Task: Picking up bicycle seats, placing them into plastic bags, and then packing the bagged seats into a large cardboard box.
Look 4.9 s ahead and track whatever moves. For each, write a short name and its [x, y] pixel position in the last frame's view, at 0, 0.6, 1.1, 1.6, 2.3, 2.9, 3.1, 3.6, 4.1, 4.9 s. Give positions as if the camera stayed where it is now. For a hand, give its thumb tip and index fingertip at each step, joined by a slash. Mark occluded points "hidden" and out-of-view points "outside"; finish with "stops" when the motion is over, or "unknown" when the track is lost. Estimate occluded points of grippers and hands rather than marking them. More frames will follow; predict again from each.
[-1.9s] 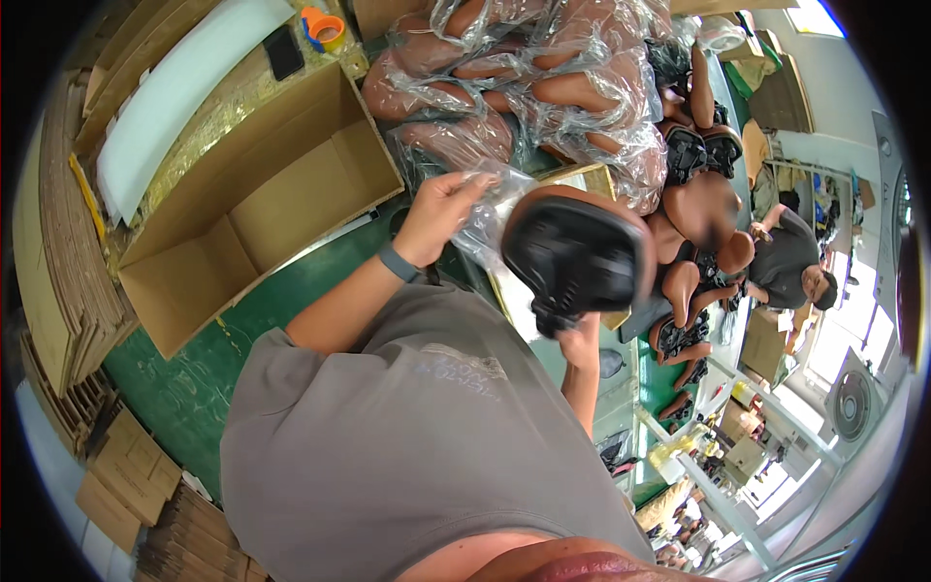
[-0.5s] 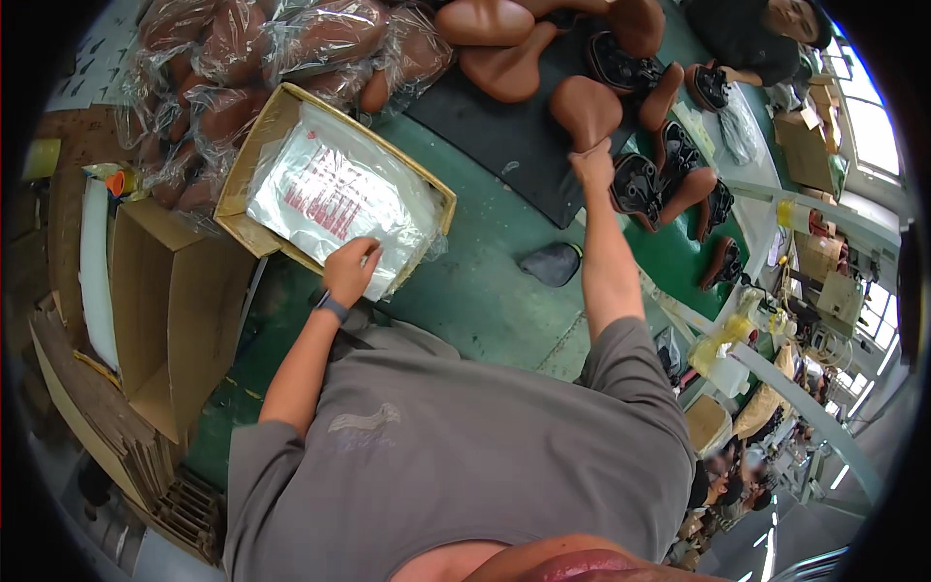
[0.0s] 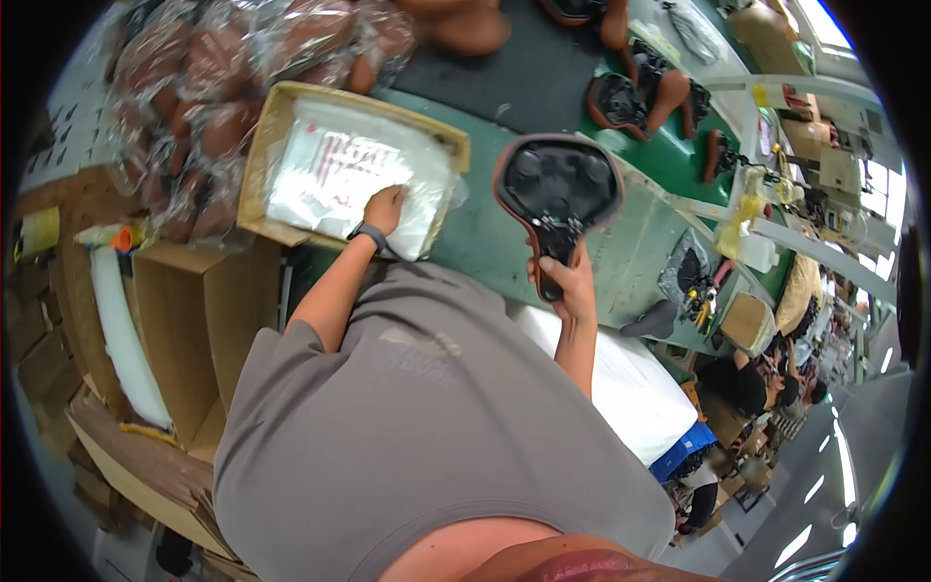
brown bicycle seat: [559, 196] [339, 195] [356, 176] outside hidden hidden hidden hidden hidden hidden
clear plastic bag: [356, 178] [273, 211] [240, 150] outside hidden hidden hidden hidden hidden hidden
brown bicycle seat: hidden hidden [524, 14] [524, 14] [561, 57] [444, 284] [428, 282] [341, 201] [351, 158] outside
clear plastic bag: hidden hidden hidden [309, 136] [345, 170] [350, 175] [335, 176] [288, 203] [290, 142] outside
left hand: [404, 192]/[404, 191] [314, 252]/[327, 248] [237, 172]/[245, 166] outside [403, 192]/[402, 186] [386, 177]/[394, 185] [353, 180]/[356, 184] [330, 227]/[344, 227] [296, 200]/[305, 189] [267, 55]/[254, 47]
right hand: [540, 260]/[542, 230] [349, 249]/[347, 229] [362, 245]/[383, 172] [445, 59]/[466, 17] [565, 78]/[595, 58] [523, 257]/[500, 241] [473, 320]/[477, 278] [376, 234]/[367, 217] [381, 222]/[403, 151] [474, 55]/[480, 15]

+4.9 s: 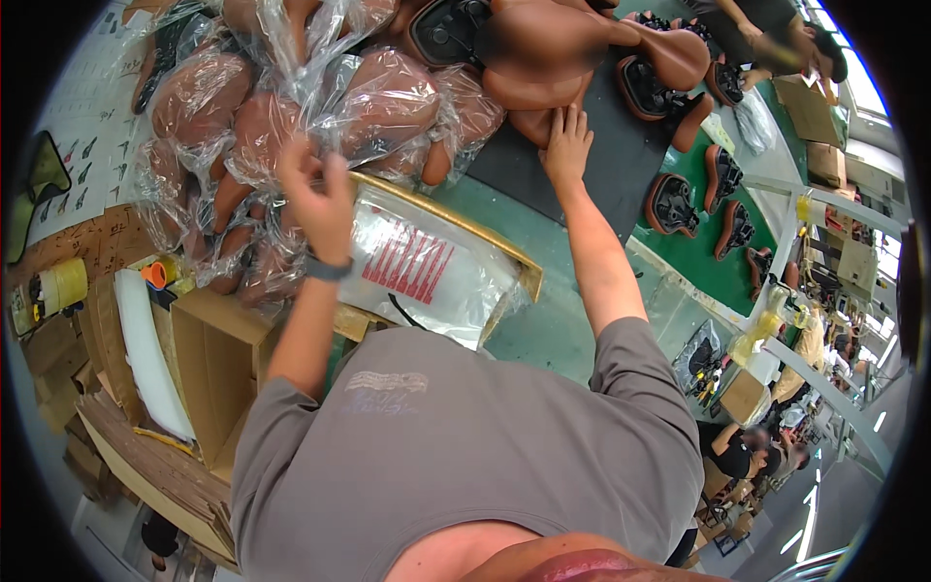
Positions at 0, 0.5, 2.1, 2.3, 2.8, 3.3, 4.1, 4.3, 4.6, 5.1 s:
brown bicycle seat: [541, 122] [645, 333] [496, 333] [449, 312] [396, 70] [352, 76] [345, 102] stops
clear plastic bag: [422, 265] [409, 260] [371, 348] [377, 359] [377, 88] [338, 84] [336, 109] stops
brown bicycle seat: hidden hidden [532, 60] [532, 60] [532, 60] [556, 42] [558, 310] [505, 372] [503, 411] [510, 441]
left hand: [336, 159]/[318, 141] [481, 294]/[473, 285] [301, 309]/[310, 307] [395, 383]/[399, 377] [329, 124]/[312, 85] [286, 134]/[270, 122] [505, 459]/[527, 418] [518, 399]/[542, 359] [447, 314]/[467, 285] [490, 439]/[509, 408]
right hand: [546, 150]/[560, 108] [675, 364]/[688, 328] [480, 407]/[462, 364] [458, 377]/[479, 317] [502, 171]/[538, 128] [525, 78]/[576, 40] [548, 390]/[529, 344] [531, 409]/[469, 398] [538, 456]/[466, 449] [541, 472]/[471, 456]

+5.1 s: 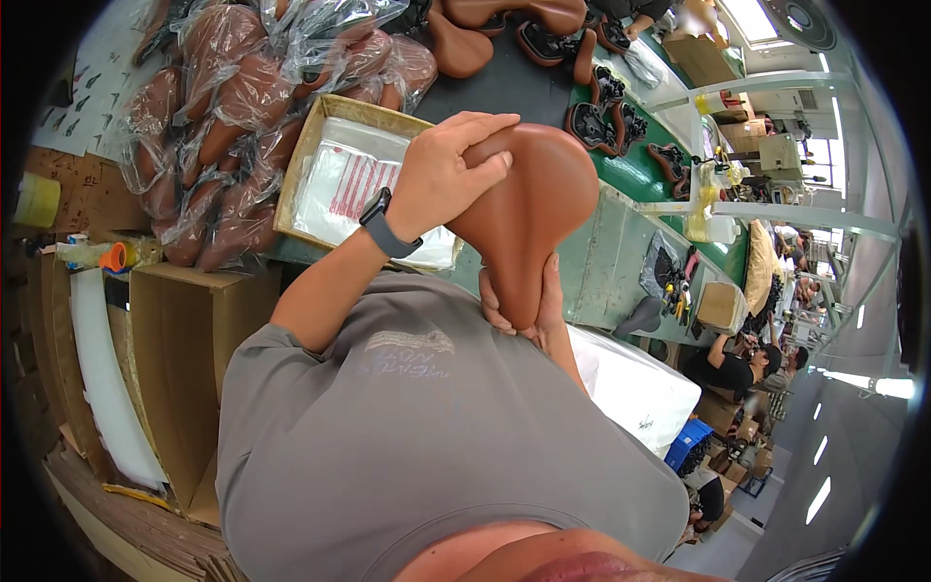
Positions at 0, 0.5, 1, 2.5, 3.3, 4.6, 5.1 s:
brown bicycle seat: [524, 204] [507, 214] [581, 275] [392, 202] outside hidden hidden
clear plastic bag: [356, 185] [356, 185] [376, 190] [324, 189] [267, 14] hidden hidden
brown bicycle seat: [460, 47] [460, 47] [460, 47] [460, 47] [460, 47] [509, 158] [542, 200]
left hand: [507, 158]/[513, 121] [474, 132]/[476, 142] [439, 216]/[431, 214] [321, 183]/[331, 186] [246, 49]/[241, 49] [548, 288]/[584, 259] [447, 169]/[439, 165]
right hand: [567, 246]/[487, 269] [554, 256]/[486, 273] [543, 309]/[536, 298] [418, 257]/[436, 186] [454, 57]/[467, 39] [566, 221]/[501, 217] [604, 249]/[532, 276]

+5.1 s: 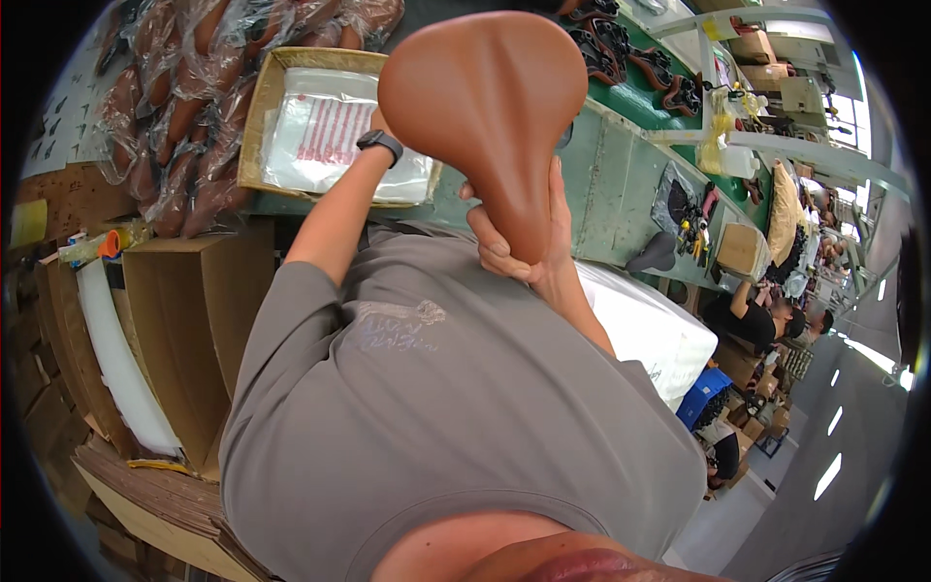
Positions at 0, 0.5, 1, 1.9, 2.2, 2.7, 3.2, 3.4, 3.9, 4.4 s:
brown bicycle seat: [487, 109] [572, 103] [586, 92] [586, 121] [601, 169] [428, 121] [284, 116] [241, 133] [166, 183] [183, 336]
clear plastic bag: [342, 138] [342, 138] [342, 138] [358, 128] [358, 124] [336, 137] [241, 223] [201, 245] [161, 198] [186, 335]
bagged brown bicycle seat: hidden hidden hidden hidden hidden hidden hidden hidden [103, 74] outside
left hand: [414, 98]/[408, 96] [502, 142]/[496, 113] [562, 195]/[542, 126] [435, 132]/[426, 133] [421, 146]/[416, 150] [362, 149]/[369, 154] [158, 272]/[158, 269] [122, 295]/[127, 289] [131, 280]/[129, 275] [155, 362]/[165, 334]
right hand: [563, 158]/[464, 191] [627, 161]/[536, 156] [636, 151]/[547, 132] [632, 212]/[553, 184] [562, 236]/[556, 203] [438, 177]/[433, 159] [254, 212]/[254, 191] [214, 256]/[207, 230] [162, 266]/[137, 231] [219, 16]/outside

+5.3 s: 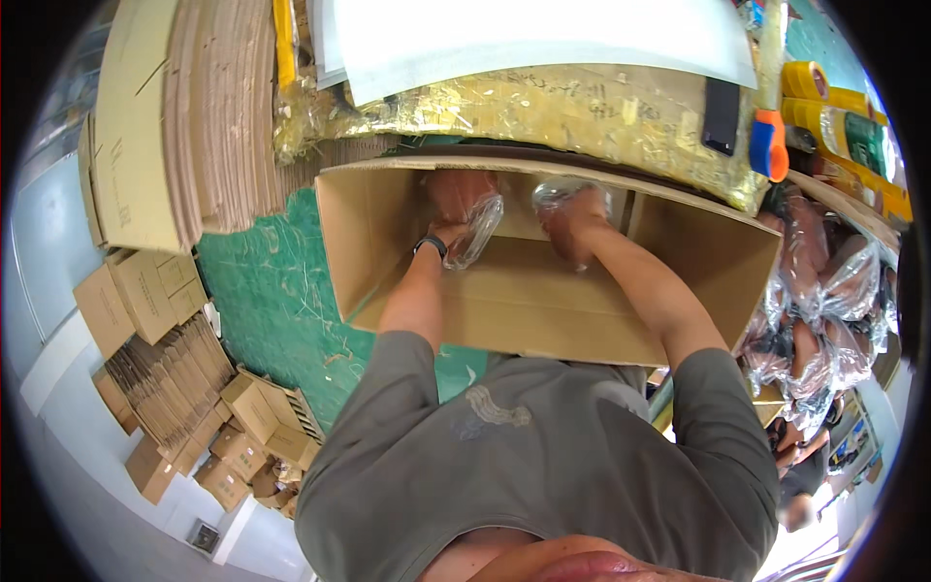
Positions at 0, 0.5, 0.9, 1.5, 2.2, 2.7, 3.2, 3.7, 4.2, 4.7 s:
brown bicycle seat: [463, 201] [452, 205] [443, 201] [444, 209] stops
clear plastic bag: [468, 215] [453, 211] [443, 207] [446, 215] stops
bagged brown bicycle seat: [572, 215] [506, 217] [509, 211] [476, 209] [476, 209] [476, 209] [476, 209] [476, 209] hidden hidden
bagged brown bicycle seat: hidden hidden [841, 241] [787, 226] [601, 236] [502, 222] [534, 206] stops
bagged brown bicycle seat: hidden hidden hidden hidden [860, 355] [607, 238] [585, 215] stops
bagged brown bicycle seat: hidden hidden hidden hidden hidden hidden [830, 344] [843, 358] [829, 350] [692, 314]
left hand: [456, 233]/[449, 228] [436, 210]/[431, 204] [592, 243]/[578, 204] [819, 324]/[811, 301] [611, 294]/[598, 279] [544, 228]/[533, 211] [538, 239]/[535, 227] [777, 355]/[778, 338] [781, 336]/[777, 315] [642, 336]/[628, 304]
right hand: [560, 213]/[564, 210] [479, 204]/[470, 195] [835, 272]/[847, 292] [811, 355]/[833, 335] [876, 380]/[882, 391] [615, 207]/[623, 200] [723, 246]/[727, 232] [818, 338]/[839, 325] [837, 336]/[840, 328] [833, 264]/[837, 262]

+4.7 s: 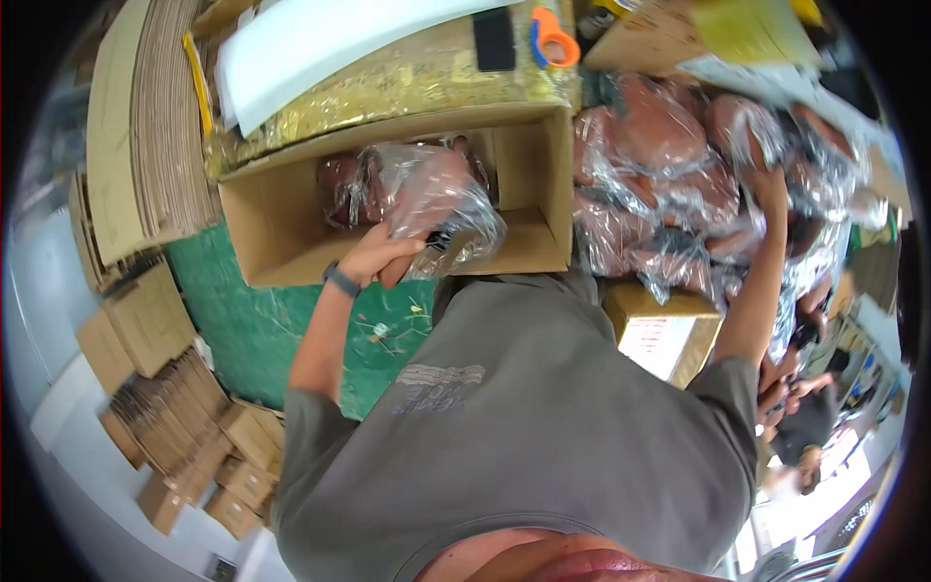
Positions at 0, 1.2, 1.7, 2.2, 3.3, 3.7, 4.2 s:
bagged brown bicycle seat: [746, 138] [474, 160] hidden hidden hidden hidden hidden
white foam sheet: [342, 41] [317, 17] [345, 174] [326, 211] stops
bagged brown bicycle seat: hidden [659, 223] [641, 216] [530, 253] [324, 214] [329, 213] [325, 195]
bagged brown bicycle seat: hidden hidden hidden hidden [482, 223] [383, 186] [363, 181]
left hand: [420, 242]/[424, 223] [362, 29]/[369, 25] [411, 213]/[425, 195] [526, 320]/[544, 287] [318, 217]/[314, 207] [327, 196]/[331, 189] [341, 227]/[334, 199]
right hand: [745, 172]/[759, 175] [640, 255]/[669, 241] [621, 243]/[637, 247] [668, 321]/[683, 285] [511, 283]/[521, 251] [373, 222]/[401, 192] [440, 169]/[448, 150]

